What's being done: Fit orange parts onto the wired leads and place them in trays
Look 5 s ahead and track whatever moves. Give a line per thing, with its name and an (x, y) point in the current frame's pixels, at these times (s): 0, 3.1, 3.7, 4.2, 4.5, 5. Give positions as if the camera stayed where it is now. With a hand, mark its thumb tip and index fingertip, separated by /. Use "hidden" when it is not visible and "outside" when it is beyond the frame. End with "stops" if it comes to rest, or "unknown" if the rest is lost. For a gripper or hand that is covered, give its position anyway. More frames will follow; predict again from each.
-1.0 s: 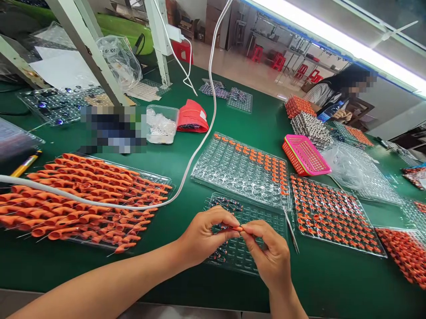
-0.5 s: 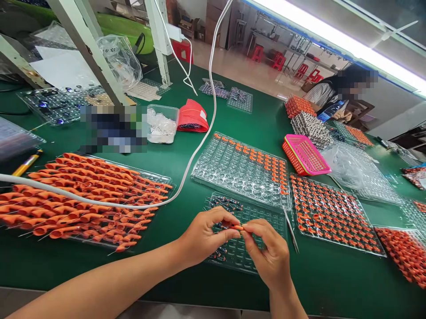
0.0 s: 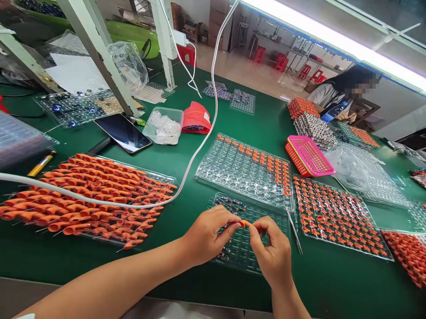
orange plastic part: hidden hidden hidden (244, 215) (226, 211) hidden
left hand: (239, 226)/(243, 225) (243, 178)/(246, 179) (261, 158)/(257, 156) (247, 217)/(249, 205) (230, 215)/(231, 214) (226, 219)/(228, 220)
right hand: (254, 228)/(253, 235) (223, 272)/(219, 270) (229, 253)/(226, 247) (247, 233)/(244, 235) (231, 229)/(229, 233) (242, 231)/(240, 233)

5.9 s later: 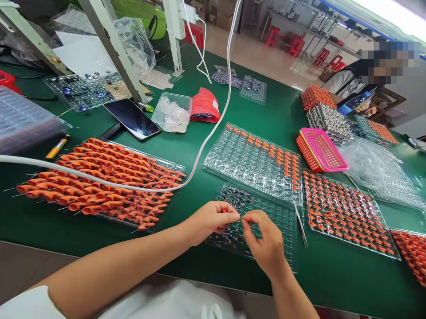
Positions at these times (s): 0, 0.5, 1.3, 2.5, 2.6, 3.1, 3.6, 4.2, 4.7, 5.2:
orange plastic part: hidden (225, 211) (226, 210) (235, 214) (236, 213) (236, 214) (237, 217) (238, 218) (238, 215) (242, 214)
thin wired lead: (241, 219) (243, 224) (257, 229) (246, 217) (246, 216) (245, 217) (242, 218) (242, 218) (243, 215) (248, 216)
left hand: (244, 216)/(234, 220) (240, 219)/(234, 222) (238, 214)/(238, 216) (234, 216)/(245, 207) (234, 216)/(245, 207) (236, 218)/(246, 207) (236, 221)/(248, 207) (236, 223)/(250, 207) (238, 222)/(245, 209) (238, 220)/(243, 215)
right hand: (248, 223)/(243, 223) (248, 222)/(246, 226) (259, 219)/(257, 223) (253, 219)/(249, 222) (253, 220)/(249, 222) (251, 221)/(246, 223) (248, 223)/(242, 223) (246, 224)/(239, 223) (249, 221)/(244, 220) (253, 223)/(251, 218)

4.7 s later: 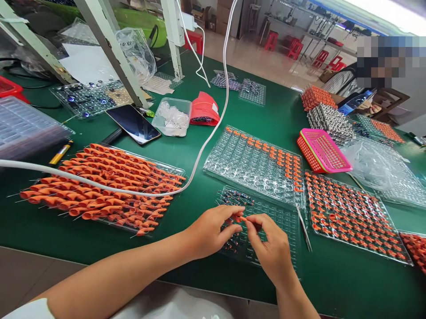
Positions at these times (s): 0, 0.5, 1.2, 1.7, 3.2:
left hand: (239, 226)/(245, 212) (238, 224)/(243, 219) (238, 225)/(245, 221) (239, 224)/(245, 221) (243, 231)/(246, 231)
right hand: (250, 225)/(244, 223) (254, 226)/(251, 221) (252, 228)/(247, 222) (254, 226)/(249, 222) (249, 234)/(244, 230)

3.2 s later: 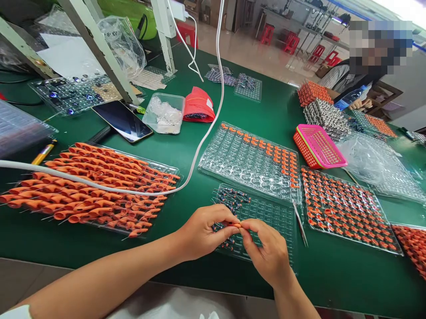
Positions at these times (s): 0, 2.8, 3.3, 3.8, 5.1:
left hand: (238, 229)/(242, 229) (80, 223)/(94, 222) (76, 219)/(78, 216) (240, 192)/(244, 195) (270, 201)/(275, 189)

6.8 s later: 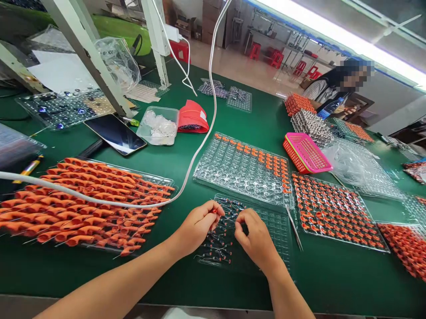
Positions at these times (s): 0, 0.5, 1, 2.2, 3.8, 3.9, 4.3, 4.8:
orange plastic part: (215, 215) (218, 227) (217, 224) (218, 229) hidden hidden hidden (215, 217)
thin wired lead: (238, 222) (235, 232) (233, 230) (234, 233) hidden hidden (234, 231) (248, 224)
left hand: (216, 215)/(221, 219) (234, 235)/(232, 234) (233, 227)/(228, 233) (226, 228)/(226, 236) unknown
right hand: (240, 224)/(238, 229) (238, 232)/(236, 237) (239, 238)/(234, 233) (238, 233)/(237, 237) (233, 237)/(234, 231) (240, 238)/(236, 235) (243, 231)/(240, 236) (252, 228)/(249, 231)

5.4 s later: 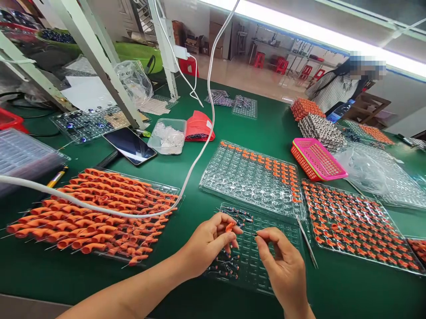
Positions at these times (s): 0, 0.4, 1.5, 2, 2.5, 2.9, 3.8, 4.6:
orange plastic part: (230, 228) (233, 230) (235, 233) (238, 237) (239, 238) (239, 237) (239, 241) (239, 241)
thin wired lead: (254, 236) (251, 236) (249, 236) (247, 239) (246, 239) (246, 242) (245, 243) hidden
left hand: (239, 233)/(236, 229) (237, 235)/(240, 232) (239, 239)/(241, 235) (241, 243)/(245, 238) (240, 243)/(246, 239) (240, 243)/(246, 238) (240, 246)/(247, 239) (240, 247)/(248, 240)
right hand: (261, 241)/(258, 239) (258, 242)/(256, 243) (256, 243)/(253, 243) (253, 245)/(248, 242) (253, 245)/(246, 242) (252, 248)/(247, 238) (251, 247)/(244, 246) (250, 249)/(243, 245)

